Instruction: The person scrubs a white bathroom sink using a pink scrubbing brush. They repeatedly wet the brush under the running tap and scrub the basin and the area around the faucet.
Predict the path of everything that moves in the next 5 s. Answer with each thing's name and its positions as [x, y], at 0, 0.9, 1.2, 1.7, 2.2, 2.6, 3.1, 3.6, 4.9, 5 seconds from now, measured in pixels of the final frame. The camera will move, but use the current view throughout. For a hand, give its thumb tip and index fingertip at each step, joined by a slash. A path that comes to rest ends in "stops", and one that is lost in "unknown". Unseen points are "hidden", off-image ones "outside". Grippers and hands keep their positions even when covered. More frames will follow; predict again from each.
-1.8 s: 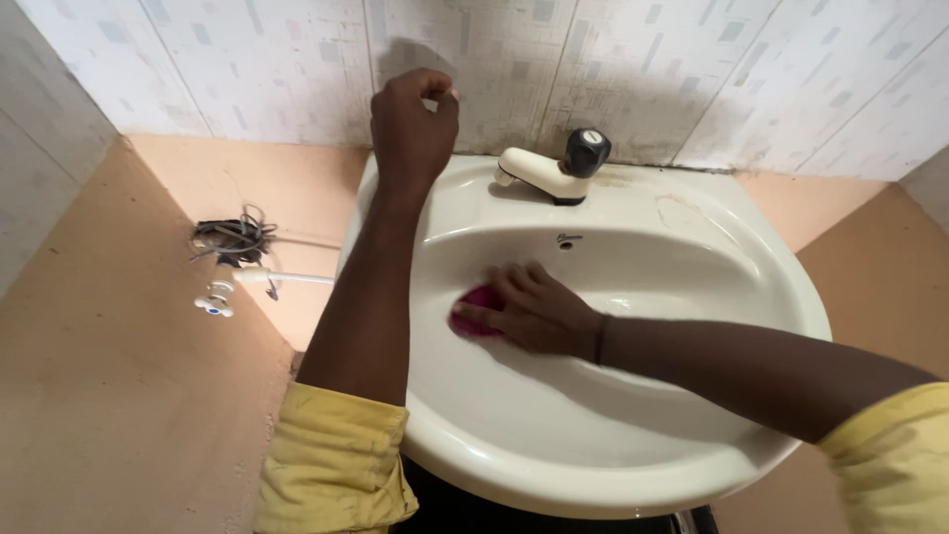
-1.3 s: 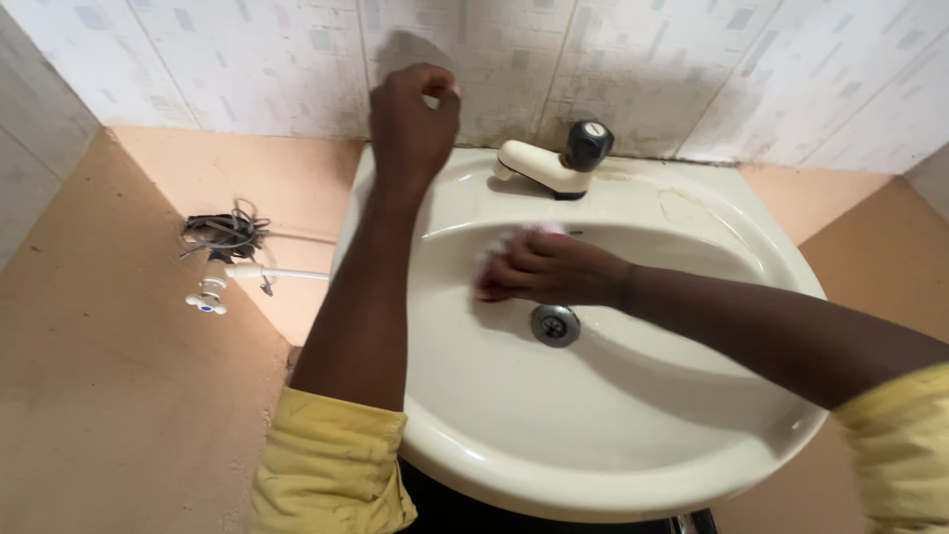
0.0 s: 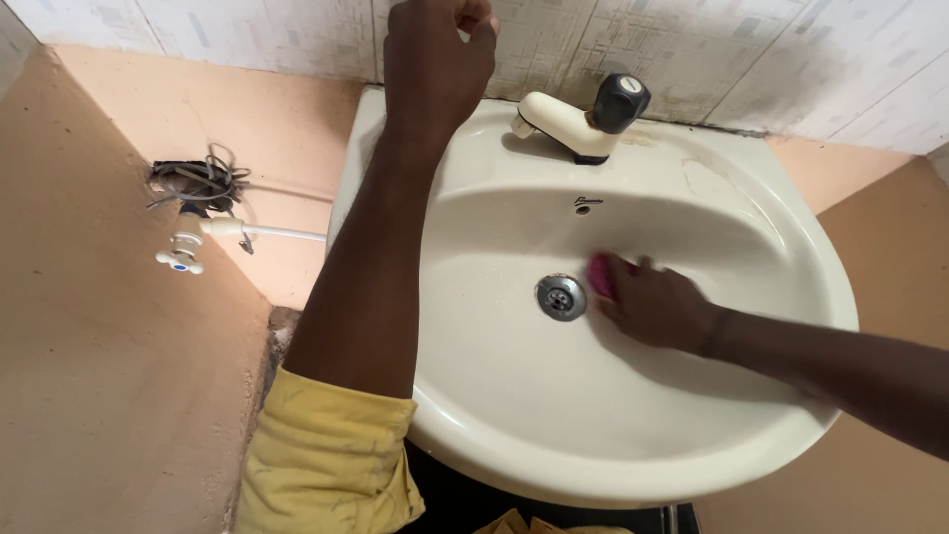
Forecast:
pink scrubbing brush: [605, 277] [650, 310] [577, 359] [433, 304] [475, 235] [526, 214] [530, 192] [535, 169] [663, 164] [691, 142]
left hand: [492, 23]/[483, 26] [488, 24]/[484, 22] [488, 21]/[481, 13] [483, 9]/[478, 4] [483, 9]/outside [485, 15]/[478, 5] [490, 13]/[485, 3] [509, 52]/[501, 52] [536, 100]/[527, 83] [538, 101]/[527, 83]
right hand: [602, 304]/[613, 258] [652, 337]/[646, 287] [576, 380]/[559, 325] [426, 336]/[425, 249] [496, 254]/[452, 232] [525, 255]/[513, 183] [414, 194]/[427, 164] [529, 208]/[535, 131] [655, 197]/[663, 145] [673, 171]/[691, 124]

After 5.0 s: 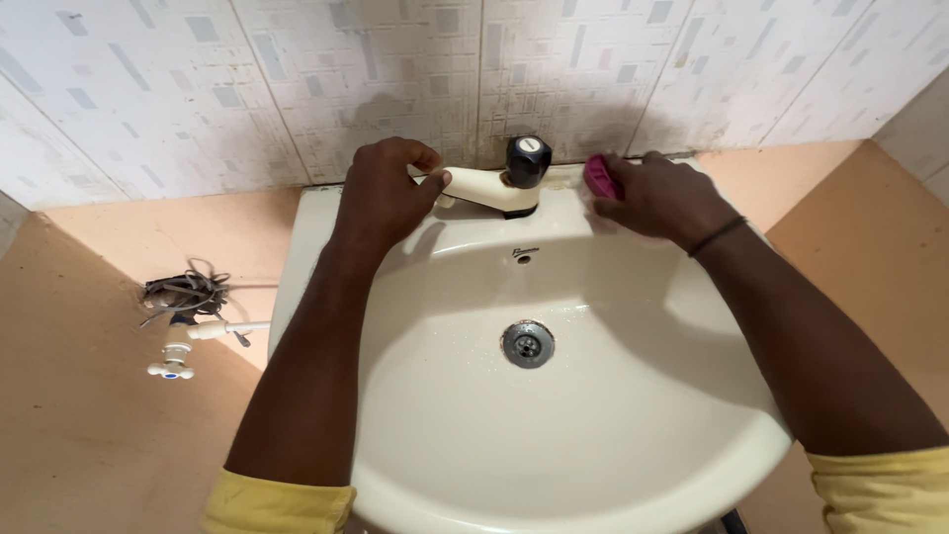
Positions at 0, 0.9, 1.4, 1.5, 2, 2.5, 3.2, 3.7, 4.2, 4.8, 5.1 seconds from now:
pink scrubbing brush: [602, 178] [596, 202] [563, 218] [610, 196] [538, 246] [533, 239] [625, 229] [493, 260] [625, 226] [491, 261] [564, 252]
right hand: [590, 209]/[600, 162] [588, 229]/[593, 198] [565, 254]/[558, 197] [600, 234]/[604, 187] [575, 289]/[507, 237] [570, 285]/[511, 226] [637, 283]/[639, 199] [489, 273]/[452, 246] [647, 274]/[621, 198] [475, 275]/[438, 250] [574, 259]/[552, 220]

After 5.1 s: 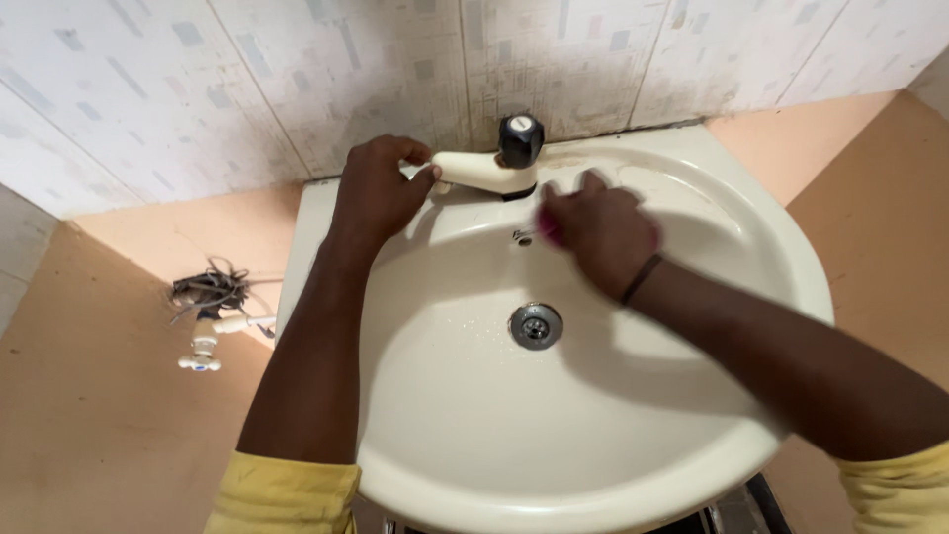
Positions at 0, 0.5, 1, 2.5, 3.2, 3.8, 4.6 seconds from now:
pink scrubbing brush: [564, 225] [578, 217] [575, 218] [508, 222] [461, 220] [445, 231] [450, 246]
left hand: [438, 171]/[426, 156] [438, 176]/[427, 162] [438, 173]/[429, 159] [494, 149]/[484, 110] [513, 150]/[513, 116] [533, 132]/[494, 130] [530, 153]/[513, 110]
right hand: [574, 233]/[550, 194] [597, 264]/[590, 192] [598, 255]/[592, 193] [524, 268]/[514, 193] [478, 267]/[467, 191] [446, 255]/[437, 208] [447, 257]/[440, 216]

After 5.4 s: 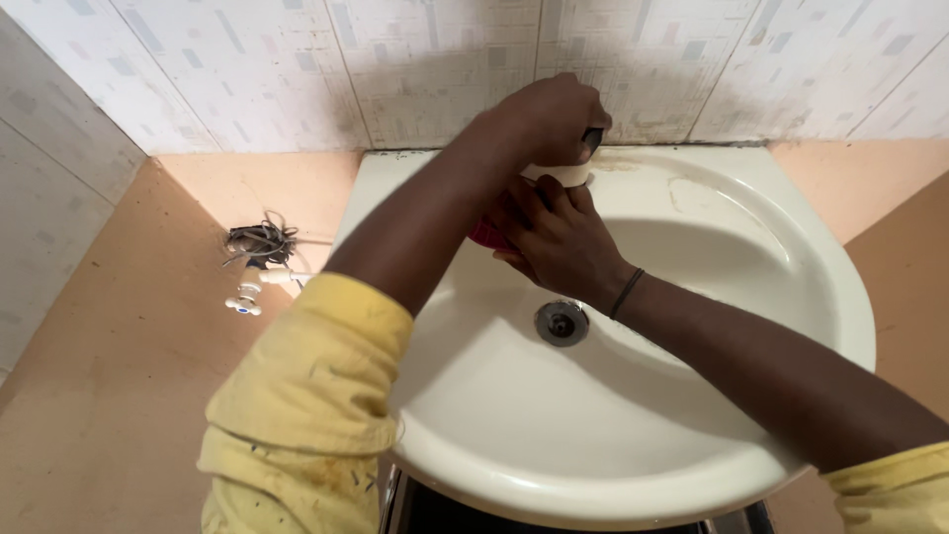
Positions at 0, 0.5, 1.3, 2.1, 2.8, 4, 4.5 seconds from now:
pink scrubbing brush: [491, 233] [498, 297] [466, 366] [489, 344] [461, 362] [611, 264] [436, 253]
left hand: [578, 152]/[591, 143] [470, 71]/[468, 60] [445, 67]/[433, 57] [463, 75]/[453, 60] [457, 78]/[447, 67] [468, 87]/[458, 75] [469, 98]/[463, 86]
right hand: [498, 254]/[484, 201] [509, 324]/[492, 283] [482, 396]/[480, 345] [488, 371]/[483, 310] [476, 389]/[459, 330] [631, 261]/[564, 287] [460, 257]/[413, 245]

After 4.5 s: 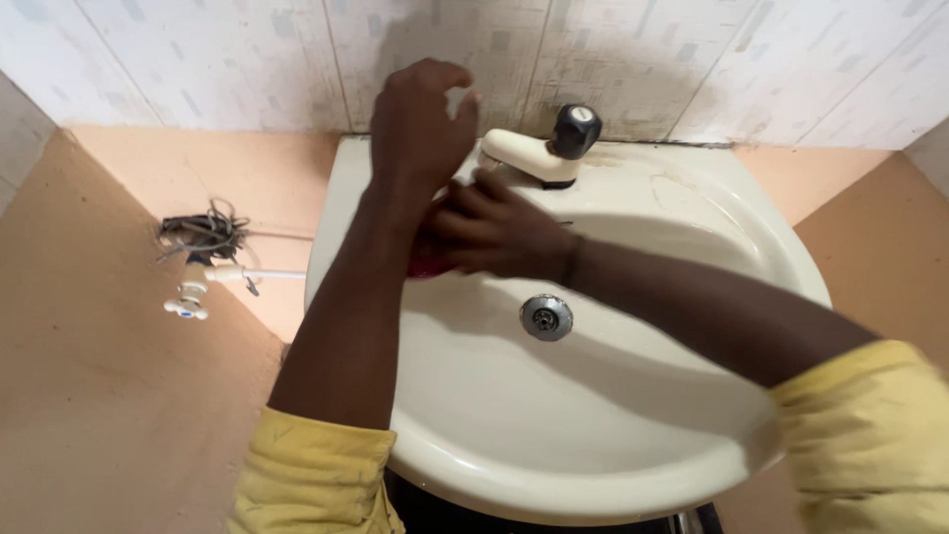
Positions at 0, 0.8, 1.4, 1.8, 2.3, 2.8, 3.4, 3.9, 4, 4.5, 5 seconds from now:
pink scrubbing brush: [432, 258] [519, 240] [476, 217] [665, 179] [607, 164] [637, 165] [603, 190] [602, 183] [639, 162] [652, 162] [585, 193]
left hand: [473, 95]/[466, 82] [438, 60]/[430, 50] [416, 60]/[408, 49] [491, 120]/[483, 109] [501, 148]/[491, 131] [505, 150]/[495, 131] [509, 145]/[504, 125] [505, 145]/[504, 125] [502, 149]/[501, 136] [503, 151]/[503, 126] [515, 166]/[514, 115]
right hand: [454, 262]/[410, 249] [543, 276]/[500, 234] [498, 256]/[456, 199] [658, 210]/[657, 151] [603, 188]/[617, 140] [625, 195]/[641, 147] [599, 222]/[614, 165] [597, 211]/[618, 168] [624, 190]/[648, 161] [639, 190]/[656, 151] [583, 232]/[588, 177]

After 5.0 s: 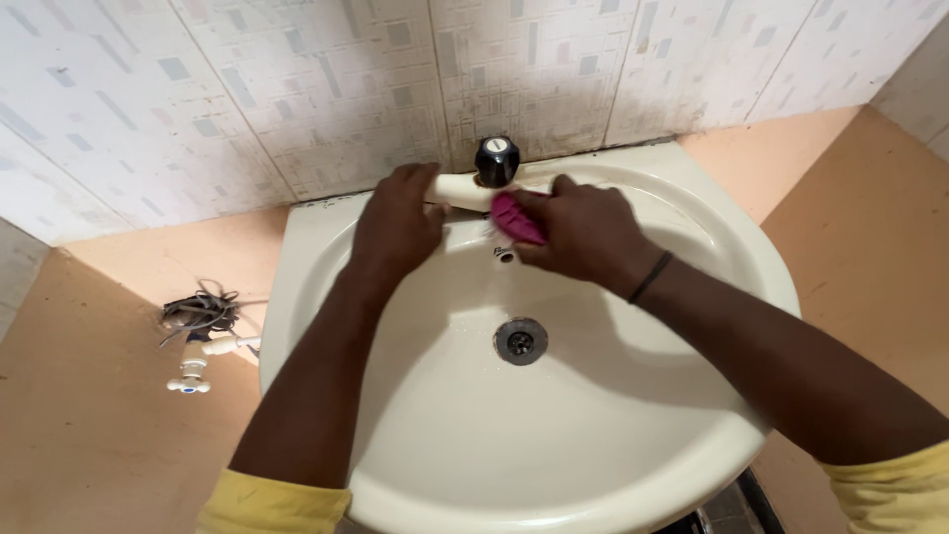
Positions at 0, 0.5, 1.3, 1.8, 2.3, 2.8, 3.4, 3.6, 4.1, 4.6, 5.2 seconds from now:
pink scrubbing brush: [517, 218] [478, 247] [535, 202] [572, 187] [597, 193] [615, 195] [564, 205] [547, 209] [475, 235] [422, 211] [384, 258]
cream swivel faucet spout: [464, 191] [464, 191] [468, 194] [469, 203] [516, 215] [524, 195] [539, 183] stops
left hand: [447, 207]/[436, 162] [447, 198]/[435, 165] [433, 192]/[433, 171] [451, 207]/[435, 203] [535, 259]/[533, 250] [596, 203]/[581, 154] [615, 34]/[578, 53] [605, 83]/[573, 82] [388, 137]/[389, 157] [358, 115]/[365, 154] [348, 109]/[350, 159]
right hand: [522, 256]/[519, 203] [483, 287]/[476, 219] [525, 232]/[543, 172] [557, 213]/[589, 178] [581, 216]/[608, 198] [607, 218]/[637, 217] [539, 243]/[552, 201] [546, 233]/[568, 202] [473, 274]/[480, 205] [418, 238]/[433, 194] [380, 273]/[359, 236]

